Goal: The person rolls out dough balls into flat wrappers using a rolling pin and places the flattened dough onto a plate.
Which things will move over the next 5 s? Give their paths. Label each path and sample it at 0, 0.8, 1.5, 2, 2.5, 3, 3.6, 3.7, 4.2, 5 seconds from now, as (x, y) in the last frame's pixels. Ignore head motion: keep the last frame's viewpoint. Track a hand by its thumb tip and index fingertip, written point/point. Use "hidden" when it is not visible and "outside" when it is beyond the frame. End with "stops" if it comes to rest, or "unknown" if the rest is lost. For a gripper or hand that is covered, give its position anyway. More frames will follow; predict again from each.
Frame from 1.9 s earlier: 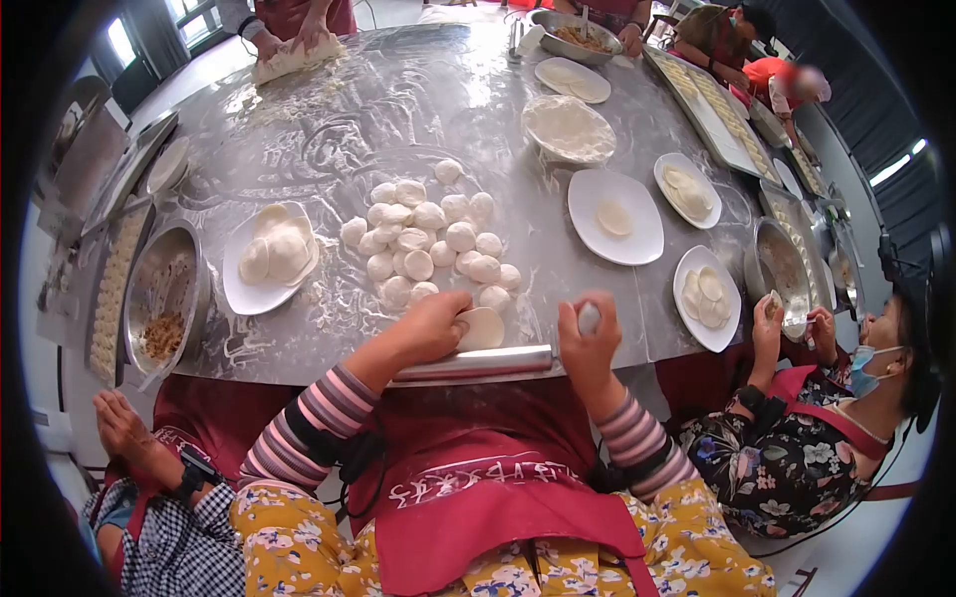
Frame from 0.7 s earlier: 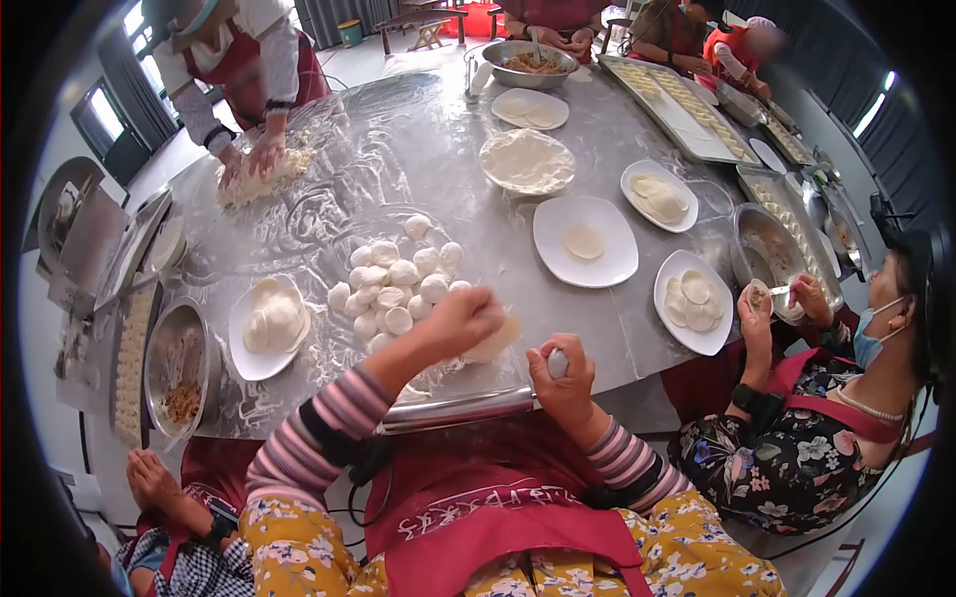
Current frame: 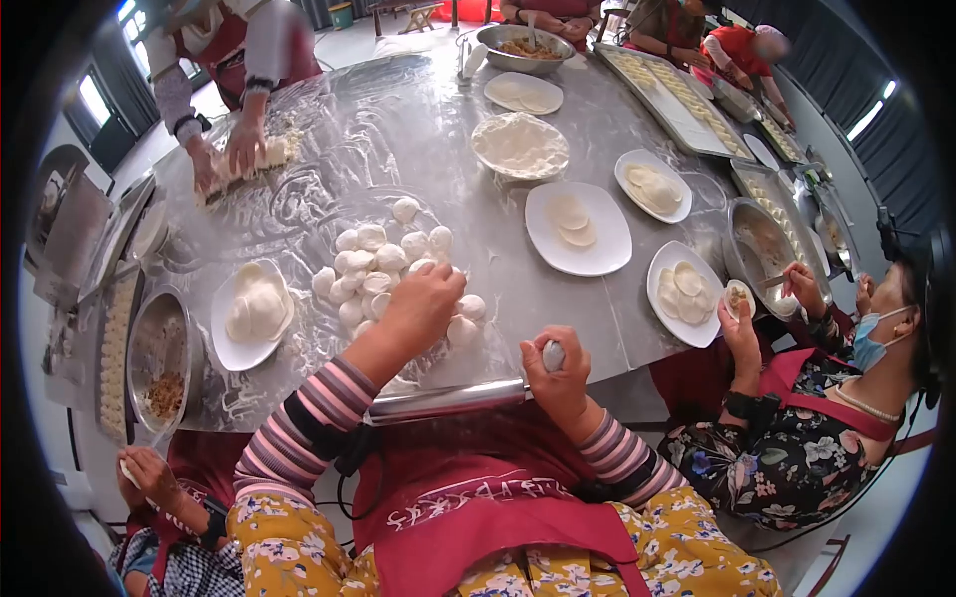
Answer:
steel rolling pin with handle: (454, 398) (443, 391) (448, 365) (449, 402) (440, 401) (444, 397) (444, 393) (443, 373) (449, 380) (448, 386)
white dough piece: (453, 278) (442, 364) (441, 349) (446, 361) (402, 369) (437, 372) (446, 366) (447, 353) stops
left hand: (451, 306)/(453, 294) (432, 355)/(429, 355) (440, 349)/(433, 343) (443, 347)/(434, 341) (395, 361)/(391, 352) (425, 366)/(421, 365) (436, 359)/(432, 351) (440, 352)/(435, 346) (441, 357)/(437, 353) (443, 354)/(436, 355)
right hand: (524, 345)/(543, 339) (517, 321)/(532, 318) (499, 281)/(513, 276) (528, 347)/(545, 343) (526, 341)/(543, 338) (524, 331)/(541, 329) (522, 326)/(535, 321) (504, 289)/(518, 284) (510, 302)/(525, 297) (516, 314)/(529, 310)

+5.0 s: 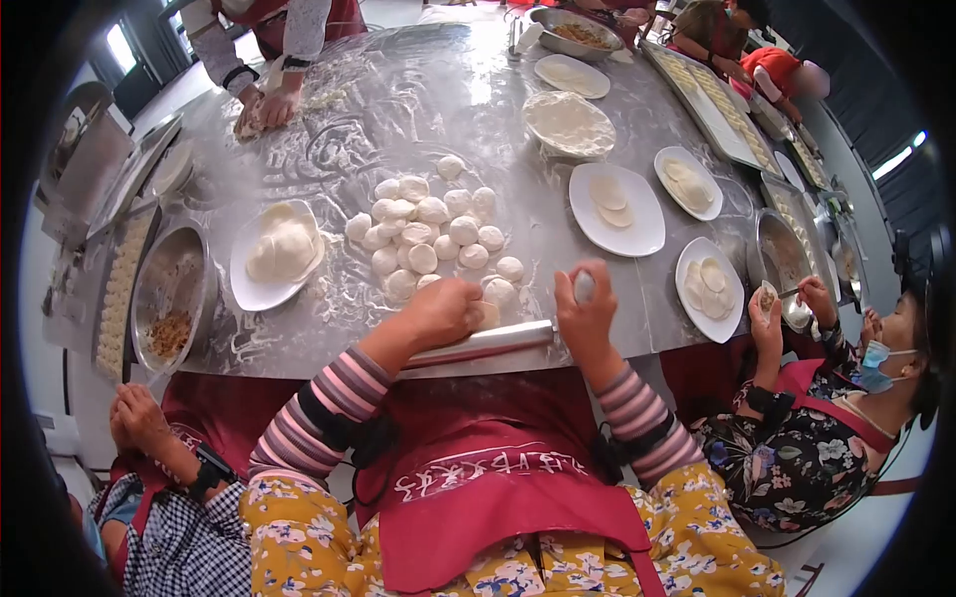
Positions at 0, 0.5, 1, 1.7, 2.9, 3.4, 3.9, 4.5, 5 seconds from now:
steel rolling pin with handle: (484, 342) (485, 339) (483, 330) (488, 357) (479, 328) (485, 323) stops
white dough piece: (482, 315) (485, 312) (481, 309) (484, 326) (604, 227) stops
white dough piece: (499, 293) (499, 293) (499, 293) (499, 293) (480, 306) (478, 305) (480, 303) (488, 300) (490, 299)
left hand: (479, 311)/(470, 312) (481, 306)/(475, 303) (477, 303)/(474, 300) (486, 315)/(479, 308) (482, 309)/(476, 304) (481, 303)/(475, 303) (482, 304)/(479, 299) (486, 297)/(481, 292) (491, 296)/(484, 292)
right hand: (561, 277)/(575, 274) (556, 270)/(572, 267) (550, 255)/(567, 251) (567, 308)/(587, 307) (545, 251)/(562, 247) (548, 246)/(562, 243) (549, 245)/(563, 242) stops

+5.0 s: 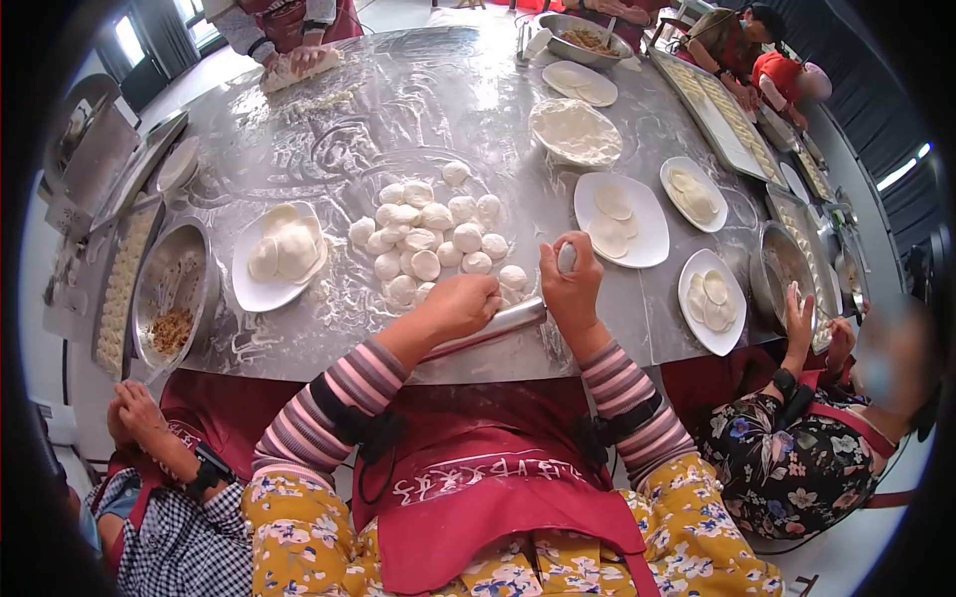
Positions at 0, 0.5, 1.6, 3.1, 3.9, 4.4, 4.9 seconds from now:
white dough piece: (494, 306) (496, 303) (475, 304) (617, 233) stops
white dough piece: (512, 278) (512, 278) (512, 278) (482, 297) (492, 310) stops
left hand: (495, 303)/(488, 299) (491, 301)/(483, 304) (473, 303)/(473, 299) (482, 301)/(478, 293) (485, 312)/(482, 305) stops

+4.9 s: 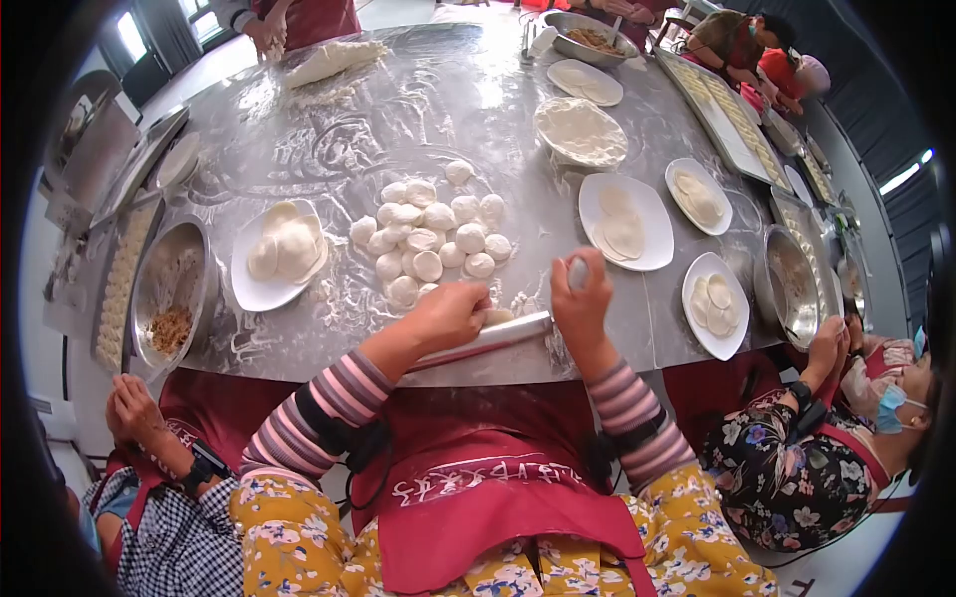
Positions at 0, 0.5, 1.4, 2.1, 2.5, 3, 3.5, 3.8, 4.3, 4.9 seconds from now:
steel rolling pin with handle: (484, 337) (485, 342) (483, 367) (483, 333) (488, 364) (489, 366) (501, 360) (493, 350) (495, 347) (495, 325)
white dough piece: (496, 316) (498, 321) (494, 324) (490, 311) (506, 320) (632, 229) hidden hidden hidden hidden
white dough piece: (497, 246) (497, 246) (497, 246) (497, 246) (497, 246) (491, 255) (484, 265) (480, 271) stops
left hand: (487, 316)/(480, 314) (495, 323)/(490, 318) (485, 313)/(482, 307) (481, 311)/(480, 309) (505, 313)/(493, 312) (501, 241)/(510, 230) (515, 276)/(518, 267) (478, 312)/(478, 313) (473, 322)/(474, 322) (478, 311)/(479, 312)
right hand: (560, 261)/(574, 260) (561, 272)/(578, 269) (572, 308)/(591, 306) (554, 250)/(569, 246) (572, 316)/(591, 314) (572, 313)/(589, 309) (580, 311)/(590, 309) (569, 285)/(581, 286) (574, 283)/(584, 286) (564, 253)/(573, 249)

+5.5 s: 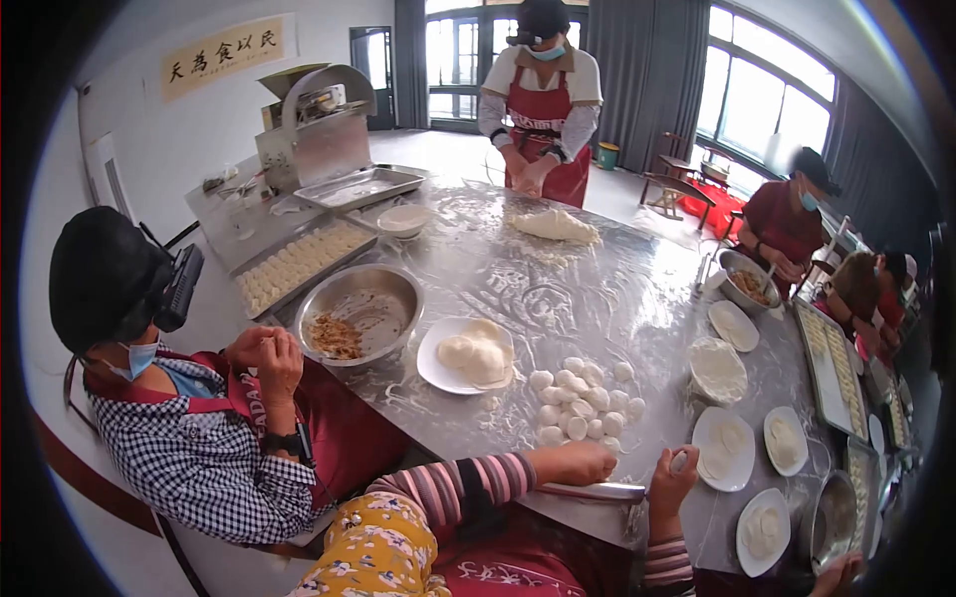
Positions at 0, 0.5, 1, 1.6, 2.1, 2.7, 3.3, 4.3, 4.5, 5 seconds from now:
white dough piece: (609, 475) (610, 475) (605, 476) (610, 475) (610, 473) (600, 474) (734, 460) stops
left hand: (604, 476)/(600, 476) (602, 476)/(599, 473) (602, 473)/(602, 473) (610, 473)/(606, 469) (609, 468)/(608, 466) (599, 472)/(598, 466) (702, 415)/(698, 412) (607, 481)/(606, 474) stops
right hand: (667, 452)/(678, 453) (667, 449)/(677, 450) (667, 448)/(679, 447) (667, 444)/(678, 445) (666, 442)/(679, 442) (668, 448)/(680, 448) (661, 497)/(676, 498) (666, 467)/(678, 468) (666, 466)/(677, 468) (664, 477)/(674, 478)

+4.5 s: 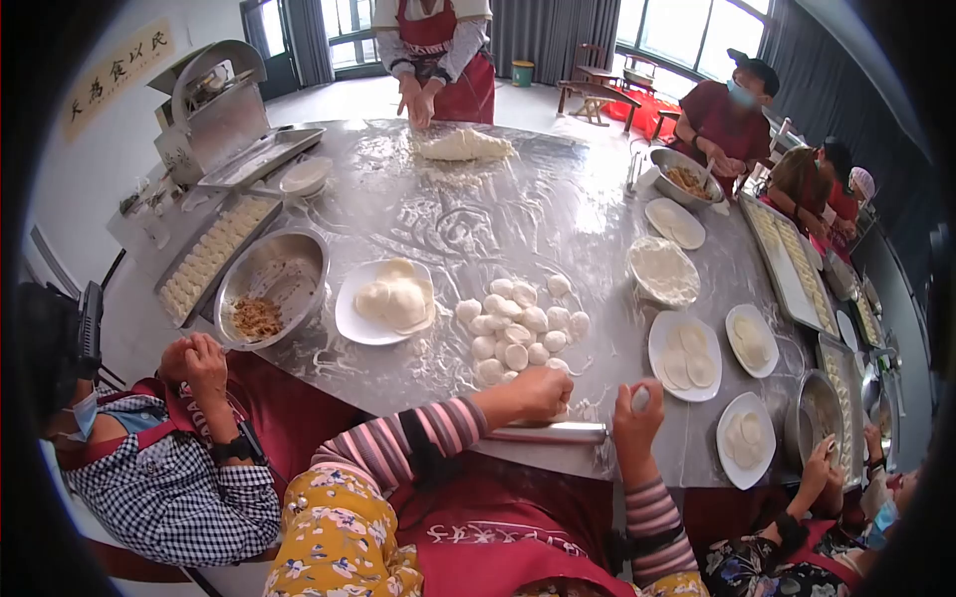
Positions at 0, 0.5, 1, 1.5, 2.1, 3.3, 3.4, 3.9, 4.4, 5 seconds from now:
white dough piece: (559, 413) (559, 414) (560, 410) (556, 409) (555, 417) (546, 422) (551, 417) (563, 410) (685, 340) (685, 340)
white dough piece: (557, 366) (557, 366) (557, 366) (557, 366) (557, 366) (557, 366) (557, 366) (559, 367) (561, 369) (555, 403)
left hand: (562, 409)/(559, 403) (558, 411)/(558, 409) (559, 408)/(556, 405) (551, 406)/(550, 404) (547, 403)/(546, 405) (547, 400)/(548, 397) (549, 405)/(550, 401) (584, 394)/(578, 392) (564, 363)/(569, 355) (557, 401)/(555, 400)
right hand: (623, 387)/(636, 388) (624, 398)/(636, 398) (625, 385)/(636, 386) (625, 379)/(636, 380) (626, 404)/(638, 404) (625, 414)/(639, 415) (626, 386)/(639, 386) (623, 421)/(640, 422) (625, 416)/(641, 415) (615, 377)/(630, 375)

